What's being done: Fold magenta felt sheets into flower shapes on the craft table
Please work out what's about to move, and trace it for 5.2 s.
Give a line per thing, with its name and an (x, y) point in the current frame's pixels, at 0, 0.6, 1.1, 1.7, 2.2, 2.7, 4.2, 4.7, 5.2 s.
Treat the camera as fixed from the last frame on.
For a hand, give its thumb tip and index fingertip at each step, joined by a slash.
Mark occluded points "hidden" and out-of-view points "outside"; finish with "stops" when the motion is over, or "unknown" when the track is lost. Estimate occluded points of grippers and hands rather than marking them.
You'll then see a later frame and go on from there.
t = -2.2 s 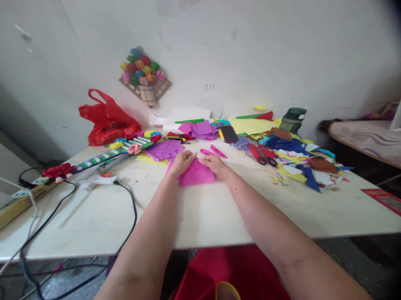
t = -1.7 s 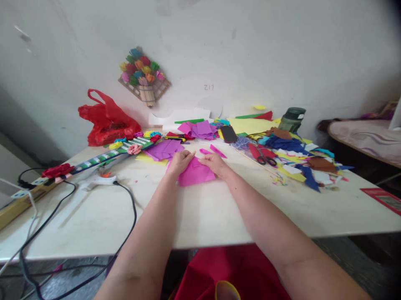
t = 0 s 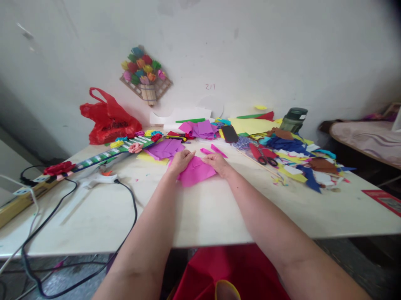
magenta craft sheet: (196, 171) (196, 169) (197, 172) (197, 162) (197, 166) (197, 163) (199, 165) stops
left hand: (196, 152)/(189, 160) (197, 151)/(190, 159) (197, 153)/(191, 160) (188, 145)/(184, 155) (193, 149)/(186, 158) stops
right hand: (199, 159)/(203, 163) (201, 157)/(204, 161) (202, 156)/(203, 159) (198, 157)/(201, 161) (198, 162)/(202, 165) (200, 160)/(207, 162) (202, 158)/(199, 152) (203, 160)/(198, 155) (205, 161)/(198, 156)

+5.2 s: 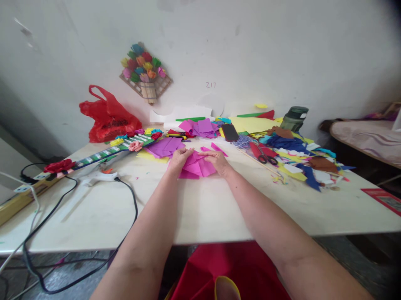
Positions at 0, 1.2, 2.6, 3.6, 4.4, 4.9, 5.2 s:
magenta craft sheet: (200, 165) (201, 169) (201, 171) (198, 167) (199, 160) (194, 154) (199, 152)
left hand: (194, 149)/(191, 155) (201, 155)/(195, 158) (200, 151)/(193, 159) (195, 149)/(191, 157) (187, 144)/(185, 153) unknown
right hand: (205, 159)/(198, 155) (200, 156)/(204, 161) (199, 157)/(204, 162) (199, 157)/(203, 161) (204, 148)/(203, 156) (194, 160)/(196, 162) (201, 155)/(201, 157)

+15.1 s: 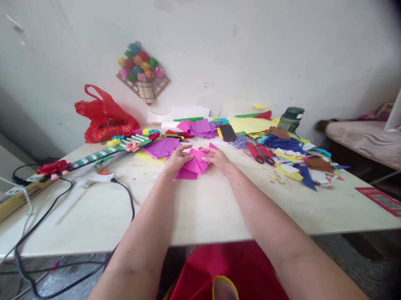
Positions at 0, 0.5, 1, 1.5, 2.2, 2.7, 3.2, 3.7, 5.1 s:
left hand: (196, 156)/(193, 147) (198, 158)/(194, 157) (195, 158)/(192, 157) (190, 157)/(192, 153) (194, 158)/(192, 154) (195, 158)/(195, 152) (189, 150)/(192, 153) (193, 153)/(191, 157) (195, 157)/(191, 161)
right hand: (201, 158)/(201, 151) (200, 158)/(204, 159) (203, 156)/(202, 152) stops

